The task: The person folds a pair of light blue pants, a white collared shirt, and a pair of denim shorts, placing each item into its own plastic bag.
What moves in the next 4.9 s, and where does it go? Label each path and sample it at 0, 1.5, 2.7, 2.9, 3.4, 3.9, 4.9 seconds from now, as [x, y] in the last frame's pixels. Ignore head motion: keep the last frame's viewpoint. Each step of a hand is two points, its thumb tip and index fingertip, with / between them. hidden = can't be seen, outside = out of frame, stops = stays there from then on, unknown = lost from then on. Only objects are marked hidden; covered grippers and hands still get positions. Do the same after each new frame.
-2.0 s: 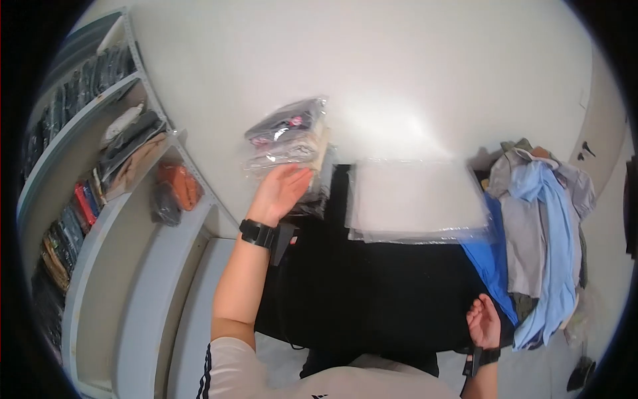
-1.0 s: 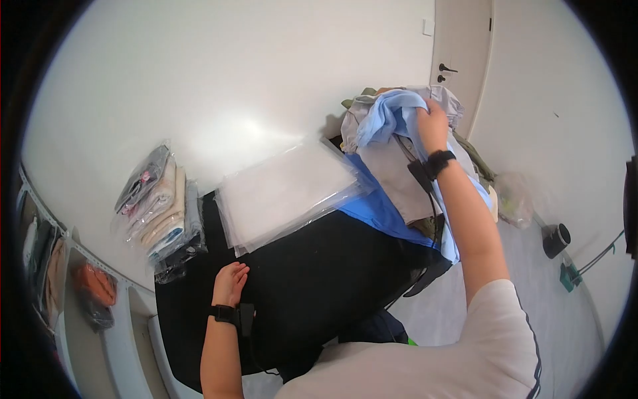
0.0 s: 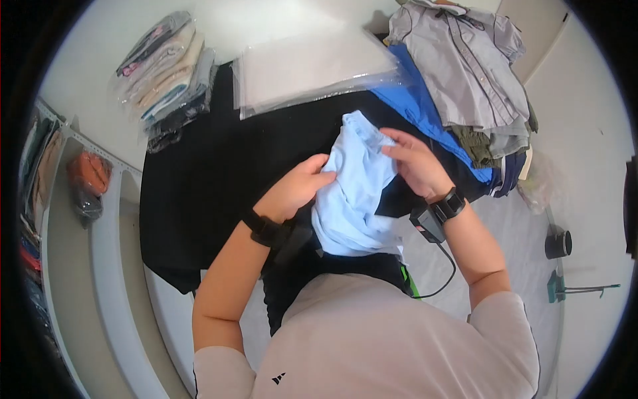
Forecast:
light blue pants: [354, 190] [538, 224] [512, 284] [510, 277] [503, 243] [496, 247] [441, 145]
left hand: [334, 167]/[334, 156] [574, 194]/[577, 177] [558, 271]/[554, 255] [555, 255]/[552, 234] [551, 231]/[543, 200] [536, 232]/[537, 218] [530, 28]/[502, 3]
right hand: [385, 150]/[378, 133] [599, 233]/[598, 224] [558, 276]/[555, 266] [559, 272]/[557, 261] [544, 229]/[542, 224] [524, 241]/[531, 228] [453, 243]/[457, 233]

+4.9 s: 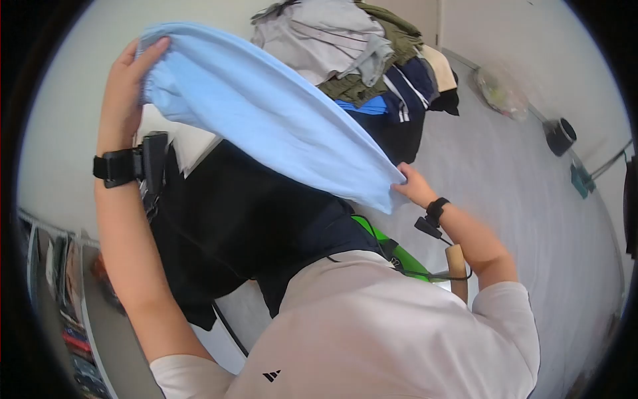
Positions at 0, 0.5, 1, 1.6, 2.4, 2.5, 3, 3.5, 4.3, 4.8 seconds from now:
light blue pants: [274, 115] [227, 179] [224, 193] [220, 197] [220, 203] [220, 203] [215, 201] [209, 205] [230, 190] [231, 192]
left hand: [164, 45]/[168, 38] [100, 217]/[104, 213] [150, 240]/[145, 235] [203, 212]/[202, 212] [206, 246]/[210, 231] [207, 247]/[211, 231] [211, 248]/[206, 229] [201, 236]/[198, 229] [223, 232]/[213, 214] [223, 232]/[211, 216]
right hand: [392, 186]/[393, 175] [388, 115]/[387, 112] [308, 98]/[314, 90] [315, 96]/[313, 90] [320, 95]/[320, 88] [321, 94]/[321, 86] [283, 134]/[276, 121] [220, 219]/[216, 213] [284, 150]/[285, 145] [326, 114]/[344, 126]

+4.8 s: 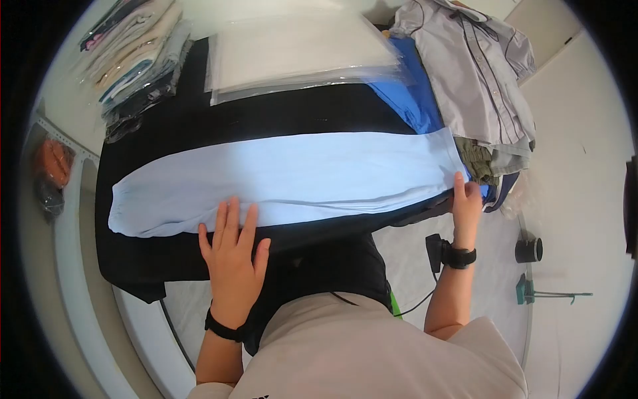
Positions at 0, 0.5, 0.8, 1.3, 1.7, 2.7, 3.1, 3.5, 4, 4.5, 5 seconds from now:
light blue pants: [289, 180] [281, 180] [263, 183] [234, 187] [241, 185] [222, 187] [224, 188] [225, 189] [227, 192] [229, 185] [239, 183]
left hand: [260, 241]/[251, 209] [259, 242]/[251, 209] [259, 243]/[250, 209] [261, 244]/[249, 209] [262, 241]/[258, 208] [267, 240]/[230, 204] [265, 239]/[234, 204] [265, 240]/[234, 204] [233, 254]/[210, 209] [125, 231]/[136, 224] [157, 169]/[150, 151]
right hand: [455, 174]/[453, 192] [451, 164]/[454, 160] [436, 147]/[432, 131] [289, 209]/[274, 184] [285, 221]/[271, 195] [282, 208]/[263, 179] [271, 204]/[263, 180] [266, 202]/[258, 175] [252, 239]/[237, 214] stops

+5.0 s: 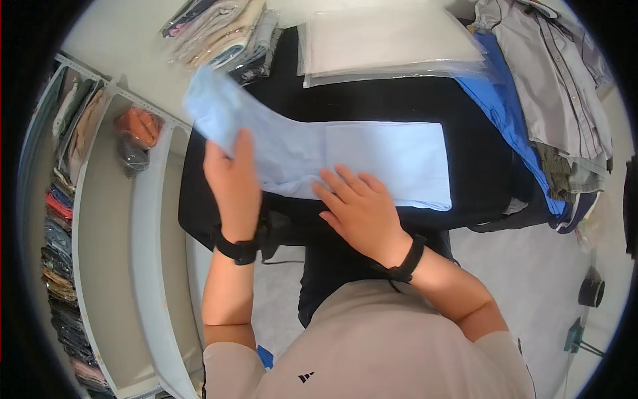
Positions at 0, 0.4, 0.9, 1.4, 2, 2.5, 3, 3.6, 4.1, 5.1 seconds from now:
light blue pants: [324, 158] [377, 161] [369, 162] [369, 162] [374, 161] [375, 161] [419, 154] [450, 157] [518, 175] [562, 167]
clear plastic bag: hidden hidden hidden hidden hidden hidden [386, 27] [406, 27] [389, 52] [409, 127]
left hand: [249, 136]/[243, 121] [303, 198]/[310, 180] [351, 225]/[351, 202] [358, 217]/[345, 192] [347, 218]/[337, 197] [327, 234]/[345, 192] [301, 66]/[304, 63] [319, 68]/[318, 70] [365, 116]/[359, 112] [432, 218]/[437, 186]
right hand: [328, 213]/[321, 187] [330, 222]/[328, 197] [452, 183]/[449, 183] [429, 160]/[436, 165] [437, 168]/[444, 165] [433, 154]/[424, 161] [476, 173]/[455, 151] [503, 175]/[484, 155] [556, 206]/[549, 169] [606, 219]/[603, 184]

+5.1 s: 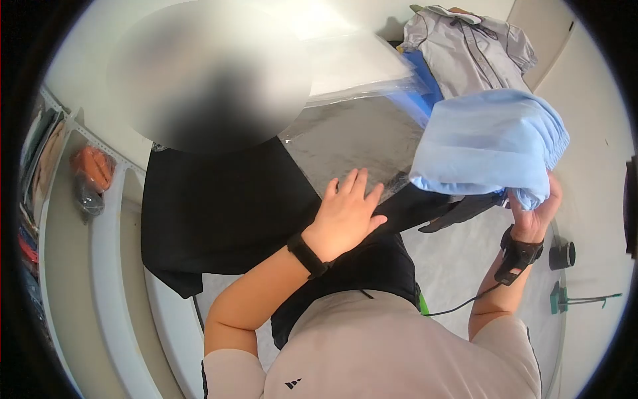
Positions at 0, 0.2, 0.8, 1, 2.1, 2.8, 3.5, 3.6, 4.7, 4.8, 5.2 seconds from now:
light blue pants: [488, 145] [487, 159] [491, 164] [481, 167] [421, 178] [417, 170] [411, 159] [397, 143] [378, 163] [371, 161] [350, 137]
clear plastic bag: [349, 142] [352, 143] [359, 142] [356, 142] [332, 136] [343, 141] [341, 129] [326, 129] [313, 146] [314, 145] [316, 140]
left hand: [381, 217]/[380, 189] [381, 209]/[376, 180] [380, 205]/[375, 177] [361, 196]/[367, 167] [343, 193]/[367, 161] [348, 195]/[364, 171] [354, 193]/[371, 151] [353, 198]/[366, 154] [343, 199]/[342, 162] unknown
right hand: [541, 171]/[531, 146] [536, 178]/[525, 150] [537, 185]/[528, 157] [520, 183]/[509, 158] [461, 208]/[454, 192] [424, 202]/[398, 177] [408, 176]/[388, 149] [406, 149]/[397, 120] [398, 158]/[390, 155] [395, 159]/[381, 153] [365, 149]/[349, 144]

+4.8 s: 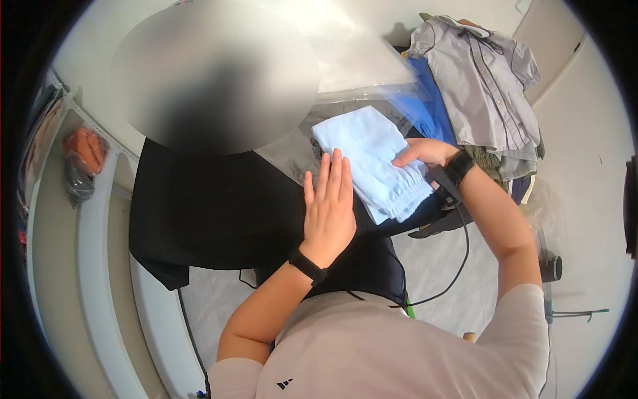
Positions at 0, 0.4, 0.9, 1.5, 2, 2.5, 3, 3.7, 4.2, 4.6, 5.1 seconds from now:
light blue pants: [371, 163] [351, 137] [376, 143] [337, 105] [339, 89] [341, 90] [341, 110] [341, 110] [335, 135] stops
clear plastic bag: [316, 142] [319, 137] [360, 158] [353, 148] [353, 138] [351, 140] [351, 170] [351, 170] [341, 186] [344, 189] [345, 191]
right hand: [394, 163]/[380, 156] [365, 150]/[349, 144] [373, 153]/[373, 135] [330, 107]/[321, 104] [335, 96]/[324, 98] [328, 93]/[321, 100] [451, 211]/[443, 218] [428, 166]/[424, 146] [345, 140]/[342, 113] [376, 130]/[374, 107] [427, 195]/[424, 168]

